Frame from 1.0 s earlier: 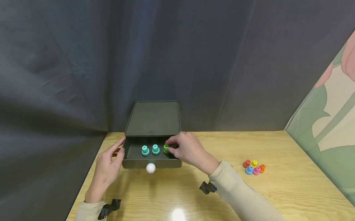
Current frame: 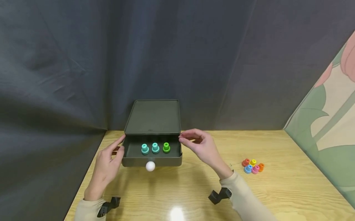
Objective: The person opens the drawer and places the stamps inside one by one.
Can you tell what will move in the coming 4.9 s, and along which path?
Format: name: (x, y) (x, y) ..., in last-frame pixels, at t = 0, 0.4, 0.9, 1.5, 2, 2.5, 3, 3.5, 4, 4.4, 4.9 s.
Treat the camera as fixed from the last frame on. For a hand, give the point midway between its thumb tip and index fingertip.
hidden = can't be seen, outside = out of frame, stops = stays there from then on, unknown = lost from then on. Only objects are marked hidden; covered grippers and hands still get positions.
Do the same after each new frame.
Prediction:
dark gray drawer with white knob: (151, 161) (151, 161) (151, 161) (151, 161) (151, 161) (151, 161) (152, 158) (152, 148) (154, 141) stops
left hand: (128, 140) (128, 140) (127, 140) (126, 140) (137, 158) (154, 168) (155, 164) (155, 154) (158, 146) (157, 144) (159, 155)
right hand: (184, 138) (204, 144) (228, 150) (248, 157) (253, 161) (256, 165) (254, 168) (255, 168) stops

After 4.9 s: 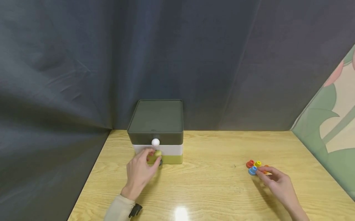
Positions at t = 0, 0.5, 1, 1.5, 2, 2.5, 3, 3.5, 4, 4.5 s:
white drawer with yellow-green knob: (160, 149) (158, 150) (157, 154) (156, 157) (156, 161) stops
orange stamp: (266, 170) (266, 170) (266, 169) (266, 168) (267, 167) (270, 162) (256, 155) (239, 153) (222, 151) (199, 150)
left hand: (162, 155) (161, 156) (161, 161) (160, 168) (160, 173) (159, 177) (159, 178) (132, 159) (132, 146) (135, 148)
right hand: (261, 171) (272, 171) (272, 168) (270, 167) (273, 166) (278, 161) (263, 155) (247, 152) (229, 150) (206, 150)

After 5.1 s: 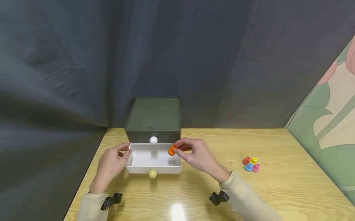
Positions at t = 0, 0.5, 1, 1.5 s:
orange stamp: (172, 150) (156, 155) (150, 157) (148, 157)
right hand: (178, 150) (160, 155) (154, 156) (152, 155)

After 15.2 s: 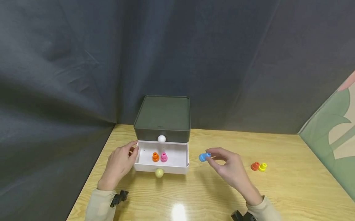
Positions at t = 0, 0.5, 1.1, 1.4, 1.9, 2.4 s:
blue stamp: (204, 157) (184, 152) (175, 155) stops
right hand: (210, 156) (190, 152) (179, 155) (176, 156) (176, 156) (198, 148)

